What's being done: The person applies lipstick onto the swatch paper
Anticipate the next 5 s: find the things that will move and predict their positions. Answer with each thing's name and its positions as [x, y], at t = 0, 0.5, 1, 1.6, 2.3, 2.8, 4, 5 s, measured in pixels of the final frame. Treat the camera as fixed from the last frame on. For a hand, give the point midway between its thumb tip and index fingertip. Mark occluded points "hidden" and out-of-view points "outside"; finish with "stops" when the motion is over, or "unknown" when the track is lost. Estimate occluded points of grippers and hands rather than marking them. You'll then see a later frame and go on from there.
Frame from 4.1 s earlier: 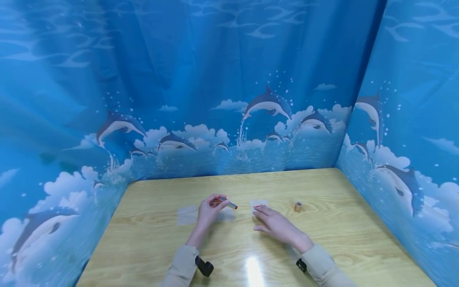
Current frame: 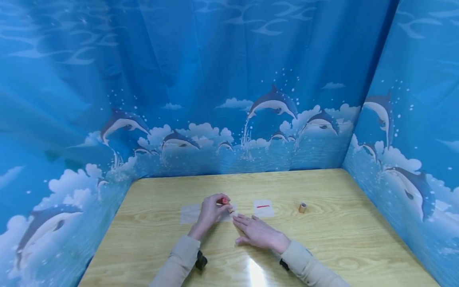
red lipstick tube: [226, 204] [222, 204] [218, 204] [214, 204] [210, 204] [208, 204] [190, 205] [177, 205]
left hand: [230, 204] [226, 204] [223, 205] [219, 204] [212, 200] [209, 201] [189, 200] [174, 201]

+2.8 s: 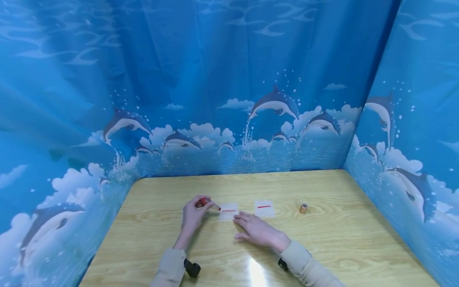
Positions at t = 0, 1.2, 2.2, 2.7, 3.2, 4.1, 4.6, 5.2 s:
red lipstick tube: [209, 204] [191, 204] [178, 205] [173, 206] [170, 206] [185, 202] [191, 206] [193, 205]
left hand: [210, 201] [190, 200] [175, 201] [170, 202] [168, 201] [185, 199] [192, 202] [196, 203]
right hand: [234, 228] [234, 224] [212, 222] [198, 230] [196, 231] unknown

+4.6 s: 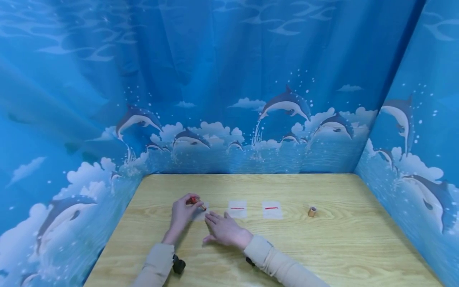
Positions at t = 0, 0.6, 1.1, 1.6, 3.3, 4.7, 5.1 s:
red lipstick tube: [199, 204] [201, 203] [200, 203] [196, 203] [186, 204] stops
left hand: [200, 200] [203, 201] [203, 201] [200, 202] [190, 204] [182, 199] [182, 199]

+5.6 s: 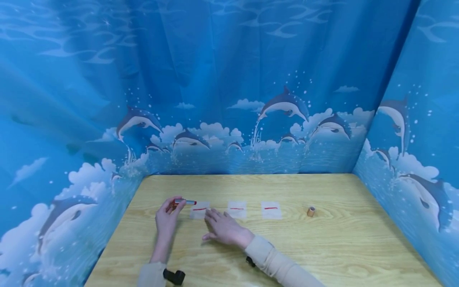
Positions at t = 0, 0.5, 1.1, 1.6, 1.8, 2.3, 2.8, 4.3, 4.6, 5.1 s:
red lipstick tube: [184, 202] [189, 201] [199, 200] [213, 199] [219, 199] [226, 201] [231, 200] [249, 205] [252, 206] [254, 209]
left hand: [182, 199] [185, 198] [195, 197] [210, 197] [215, 197] [222, 199] [228, 201] [250, 211] stops
right hand: [202, 228] [209, 218] [224, 206] [227, 207] [227, 206] [231, 202] [235, 199] [249, 202] [250, 202] [252, 201]

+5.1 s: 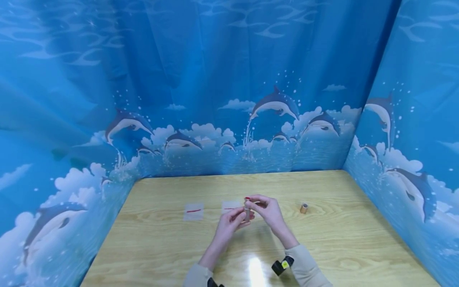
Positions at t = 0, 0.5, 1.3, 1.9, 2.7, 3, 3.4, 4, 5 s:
right hand: [246, 201] [244, 202] [246, 201] [253, 195] [289, 192] [303, 194] [306, 200] [303, 205] [297, 202]

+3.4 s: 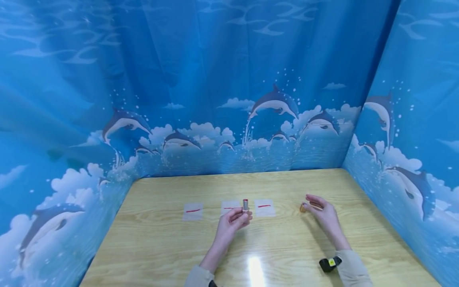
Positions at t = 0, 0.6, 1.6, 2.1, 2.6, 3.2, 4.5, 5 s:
red lipstick tube: [245, 208] [246, 208] [247, 209] [247, 209] [248, 210] [251, 210] [253, 214] [254, 214]
gold lipstick cap: [303, 207] [304, 206] [300, 202] [290, 200] [278, 199] [267, 201] [260, 203] [257, 201]
left hand: [247, 212] [247, 212] [249, 213] [249, 214] [251, 215] [253, 215] [255, 218] [255, 218]
right hand: [305, 199] [303, 204] [296, 201] [287, 199] [276, 200] [264, 202] [257, 203] [254, 200]

